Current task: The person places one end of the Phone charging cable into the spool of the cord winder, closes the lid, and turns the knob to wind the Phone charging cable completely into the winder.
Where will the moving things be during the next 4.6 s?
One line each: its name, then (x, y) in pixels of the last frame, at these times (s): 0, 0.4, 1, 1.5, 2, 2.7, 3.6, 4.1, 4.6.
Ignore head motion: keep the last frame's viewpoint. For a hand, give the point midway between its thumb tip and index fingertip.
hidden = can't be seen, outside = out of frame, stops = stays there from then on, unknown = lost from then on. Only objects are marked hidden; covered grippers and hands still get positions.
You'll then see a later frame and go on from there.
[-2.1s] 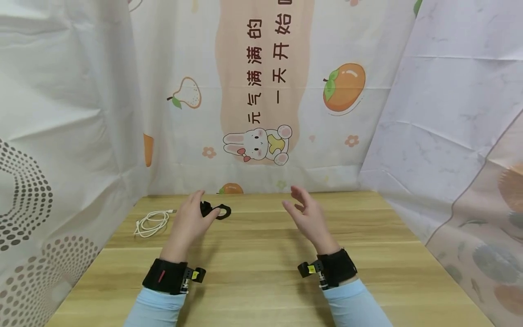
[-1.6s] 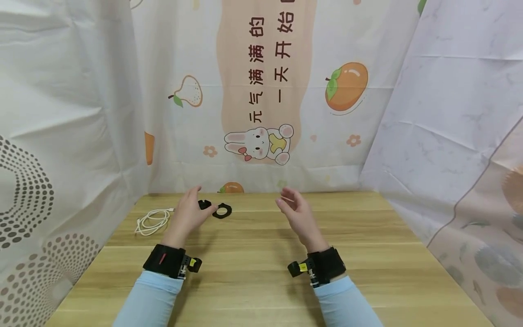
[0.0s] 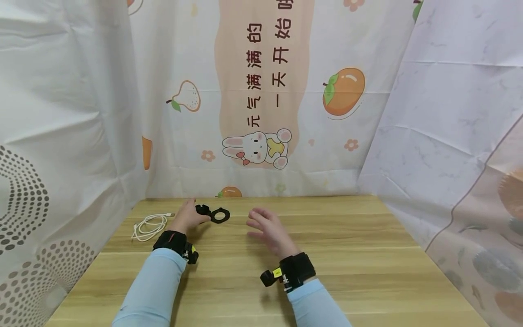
black cord winder with hinged lid: (208, 213) (207, 213) (207, 213) (210, 212) (223, 215) (247, 234) (252, 255) stops
left hand: (205, 208) (203, 210) (203, 210) (208, 209) (222, 211) (245, 233) (250, 257) (249, 250) (250, 238)
right hand: (255, 212) (252, 214) (251, 215) (248, 221) (257, 221) (279, 232) (278, 245) (279, 241) (276, 235)

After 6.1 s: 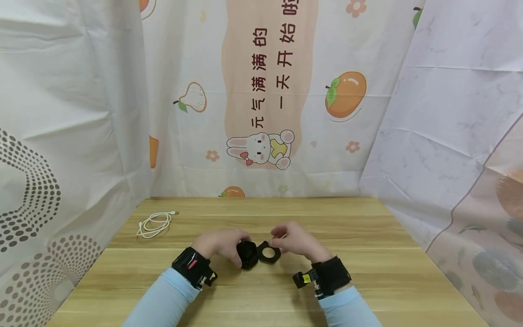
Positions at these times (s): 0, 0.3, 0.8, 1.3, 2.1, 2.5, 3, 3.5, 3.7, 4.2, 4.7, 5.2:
left hand: (250, 258) (253, 257) (258, 263) (261, 269) (254, 253) (252, 260) (255, 264) stops
right hand: (274, 240) (280, 235) (283, 235) (285, 235) (289, 229) (284, 233) (275, 246) (266, 262) (265, 265) (265, 265) (266, 260) (266, 259)

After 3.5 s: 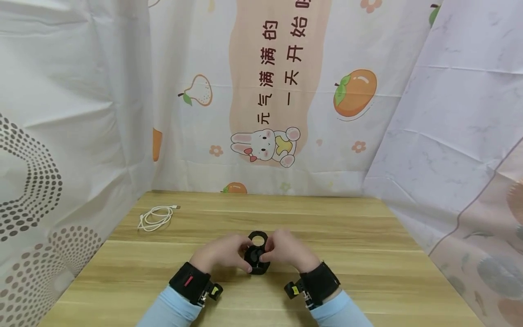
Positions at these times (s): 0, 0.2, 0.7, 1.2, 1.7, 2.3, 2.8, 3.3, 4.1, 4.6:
left hand: (257, 263) (257, 263) (257, 263) (257, 262) (256, 262) (255, 245) (239, 221) (201, 207) (169, 219) (167, 227)
right hand: (268, 261) (268, 264) (267, 264) (269, 259) (269, 258) (272, 238) (280, 216) (278, 206) (246, 214) (237, 222)

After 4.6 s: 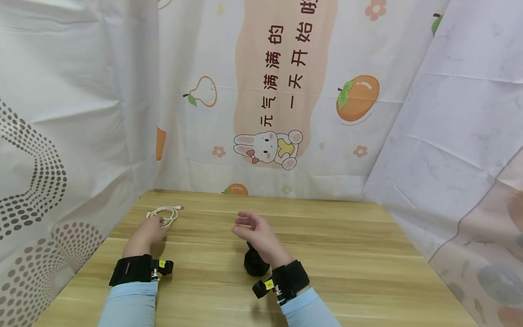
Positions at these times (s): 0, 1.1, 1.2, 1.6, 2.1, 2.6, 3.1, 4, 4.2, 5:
white phone charging cable: (163, 216) (174, 218) (176, 218) (197, 224) (217, 235) (232, 239) (233, 239) (247, 209) (246, 208) (255, 208)
left hand: (168, 226) (174, 204) (176, 202) (197, 202) (221, 212) (238, 222) (241, 223) (231, 217) (227, 215) (218, 215)
right hand: (238, 222) (257, 214) (257, 214) (257, 216) (250, 221) (244, 225) (245, 227) (260, 211) (264, 210) (288, 212)

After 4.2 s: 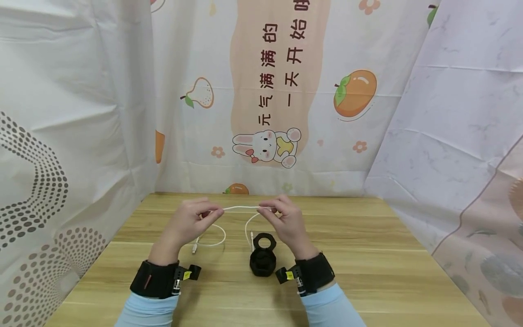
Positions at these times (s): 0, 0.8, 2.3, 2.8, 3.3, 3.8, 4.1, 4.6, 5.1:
white phone charging cable: (240, 207) (249, 208) (261, 207) (255, 211) (241, 235) (242, 229) (244, 229) (257, 229) (267, 231)
left hand: (226, 215) (218, 215) (183, 214) (186, 216) (192, 231) (201, 227) (215, 217) (260, 229) (269, 237)
right hand: (263, 209) (287, 210) (339, 210) (323, 212) (303, 223) (288, 228) (283, 231) (277, 235) (277, 236)

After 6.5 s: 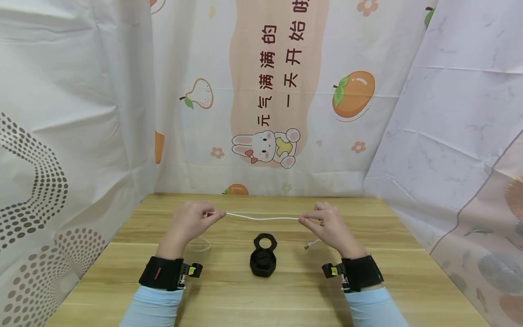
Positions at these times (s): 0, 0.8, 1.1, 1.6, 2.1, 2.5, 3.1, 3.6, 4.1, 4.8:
white phone charging cable: (257, 219) (261, 234) (259, 243) (259, 251) (259, 253) (259, 252) stops
left hand: (221, 221) (223, 236) (225, 243) (223, 250) (222, 255) (223, 258) (228, 264) (233, 263) (244, 262) (248, 261)
right hand: (304, 223) (303, 238) (302, 247) (301, 259) (301, 263) (299, 268) (293, 274) (284, 271) stops

